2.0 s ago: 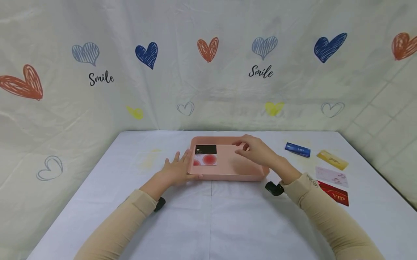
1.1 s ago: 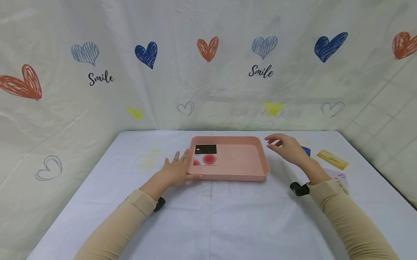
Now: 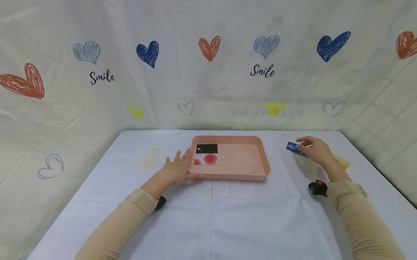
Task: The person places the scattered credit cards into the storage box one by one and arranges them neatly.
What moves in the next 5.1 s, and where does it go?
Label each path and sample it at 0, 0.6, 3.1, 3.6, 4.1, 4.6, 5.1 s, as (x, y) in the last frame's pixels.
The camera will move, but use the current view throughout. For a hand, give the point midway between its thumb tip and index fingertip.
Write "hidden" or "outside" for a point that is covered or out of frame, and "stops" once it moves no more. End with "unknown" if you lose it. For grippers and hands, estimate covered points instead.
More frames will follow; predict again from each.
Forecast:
blue VIP card: (297, 149) (300, 150) hidden hidden hidden (295, 136) (287, 138)
right hand: (303, 143) (314, 147) unknown

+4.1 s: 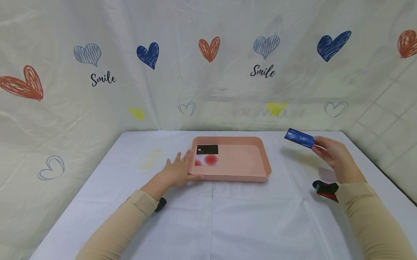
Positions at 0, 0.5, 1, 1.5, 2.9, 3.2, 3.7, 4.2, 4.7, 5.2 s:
blue VIP card: hidden (294, 137) (286, 138) (276, 141) (240, 153) (231, 155) (219, 159) (211, 162) (207, 165) (207, 167)

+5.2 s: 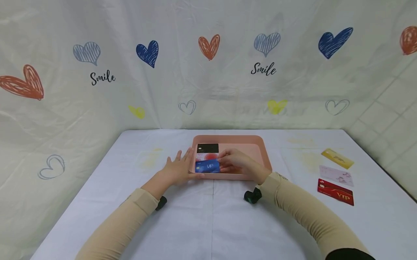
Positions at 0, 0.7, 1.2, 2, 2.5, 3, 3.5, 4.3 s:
right hand: (223, 159) (220, 167) (219, 169) (220, 169) (222, 169) (223, 167) (230, 161) (259, 149)

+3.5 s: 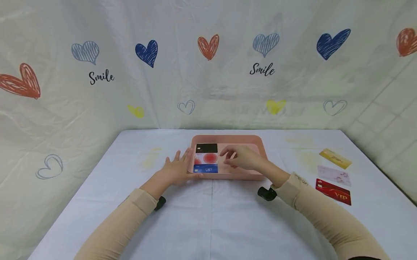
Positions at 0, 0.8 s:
right hand: (229, 161) (258, 149)

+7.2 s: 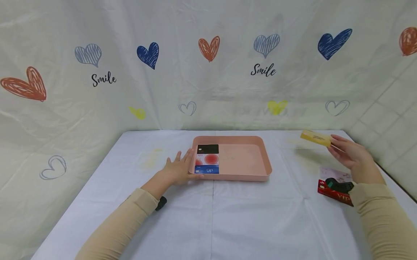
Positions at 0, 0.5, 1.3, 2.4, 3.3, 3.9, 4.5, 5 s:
gold VIP card: hidden (306, 136) (288, 137) (255, 142) (237, 143) (233, 143) stops

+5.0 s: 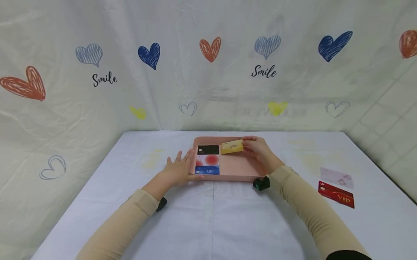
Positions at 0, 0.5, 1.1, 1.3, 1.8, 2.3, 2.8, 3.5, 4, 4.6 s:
right hand: (248, 141) (246, 144) (244, 148) (243, 149) (243, 152) (244, 152) (245, 150) (256, 144) (274, 148) (296, 151)

